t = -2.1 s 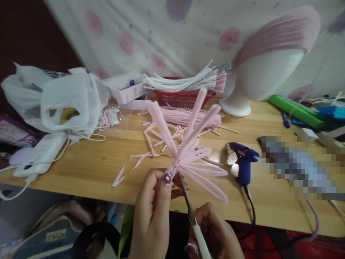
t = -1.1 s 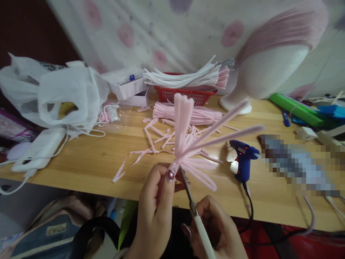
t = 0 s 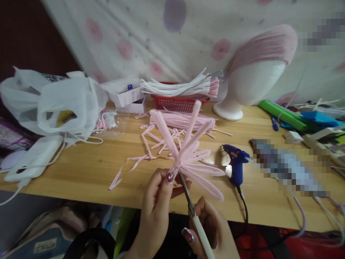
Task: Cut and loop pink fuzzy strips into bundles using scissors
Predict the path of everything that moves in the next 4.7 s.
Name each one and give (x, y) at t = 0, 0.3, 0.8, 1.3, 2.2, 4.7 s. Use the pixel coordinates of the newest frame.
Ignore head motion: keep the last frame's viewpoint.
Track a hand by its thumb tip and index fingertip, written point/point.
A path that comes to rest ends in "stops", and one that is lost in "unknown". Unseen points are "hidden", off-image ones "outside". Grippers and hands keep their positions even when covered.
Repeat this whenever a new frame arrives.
white-handled scissors: (192, 212) (194, 213) (195, 213) (196, 215) hidden (182, 165)
fan of pink pipe-cleaner loops: (185, 153) (185, 153) (187, 152) (190, 152) (155, 140) (199, 162)
left hand: (169, 173)/(175, 180) (172, 173)/(178, 181) (173, 173)/(178, 182) (173, 174)/(179, 182) (161, 161)/(159, 163) (199, 170)/(197, 184)
right hand: (180, 225)/(192, 225) (182, 226)/(194, 226) (185, 227)/(193, 225) (193, 228)/(196, 226) unknown

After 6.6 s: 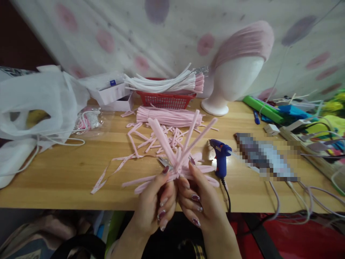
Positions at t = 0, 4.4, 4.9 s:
fan of pink pipe-cleaner loops: (176, 160) (149, 155) (162, 171)
left hand: (173, 169)/(158, 202) (134, 160)/(133, 167) (143, 170)/(142, 178)

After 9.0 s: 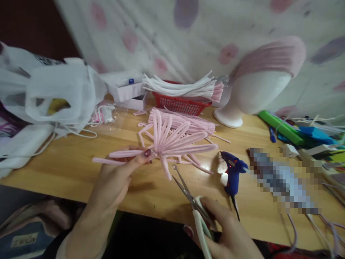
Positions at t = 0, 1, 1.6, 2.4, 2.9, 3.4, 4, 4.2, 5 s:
white-handled scissors: (195, 206) (177, 178) stops
fan of pink pipe-cleaner loops: (167, 144) (200, 182) (203, 184) (203, 184) (208, 169) (204, 186) (212, 194) (212, 190) (179, 163)
left hand: (154, 152)/(147, 150) (195, 188)/(178, 218) (194, 191)/(177, 215) (172, 190)/(170, 218) (156, 175)/(157, 209) (192, 186)/(185, 211) (200, 200)/(182, 227) (198, 194)/(185, 216) (177, 168)/(164, 182)
right hand: (189, 221)/(196, 223) (187, 179)/(191, 198) (198, 182)/(193, 214) (190, 182)/(197, 212) (194, 166)/(198, 188) (181, 190)/(187, 224) (186, 194)/(196, 220) (189, 189)/(199, 218) (178, 184)/(175, 182)

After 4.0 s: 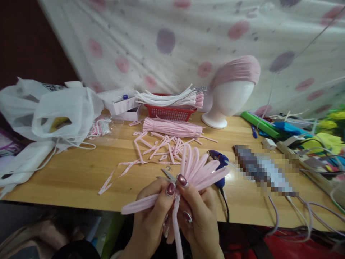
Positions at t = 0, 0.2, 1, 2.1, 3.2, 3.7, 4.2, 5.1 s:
white-handled scissors: (170, 177) (170, 177) (170, 177) (170, 177) hidden hidden (181, 200) (187, 209)
fan of pink pipe-cleaner loops: (191, 178) (192, 176) (170, 161) (167, 158) (152, 152) (166, 160) (184, 172) (192, 180)
left hand: (181, 182)/(171, 208) (179, 178)/(174, 201) (165, 164)/(158, 179) (161, 163)/(153, 169) (144, 158)/(143, 163) (154, 166)/(154, 170) (170, 174)/(169, 185) (174, 177)/(174, 188)
right hand: (171, 179)/(182, 202) (172, 175)/(184, 199) (166, 175)/(166, 177) (172, 166)/(163, 171) unknown

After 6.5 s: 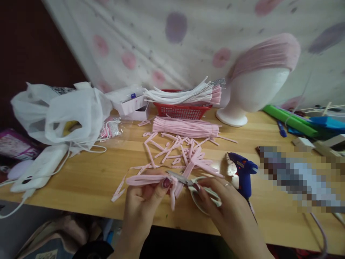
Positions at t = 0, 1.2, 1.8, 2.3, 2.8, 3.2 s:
white-handled scissors: (194, 186) (197, 187) (194, 184) (220, 217) (216, 219) (216, 217)
small pink pipe-cleaner loop bundle: (154, 181) (176, 181) (157, 182) (164, 184) (169, 198) (169, 196)
left hand: (173, 178)/(168, 178) (183, 188)/(184, 198) (172, 184)/(168, 186) (177, 186)/(170, 184) (188, 203)/(182, 193) (182, 199)/(183, 195)
right hand: (200, 187)/(196, 189) (188, 200)/(186, 227) (207, 194)/(204, 191) (213, 240)/(217, 210) (220, 234)/(220, 216) (223, 228)/(218, 213)

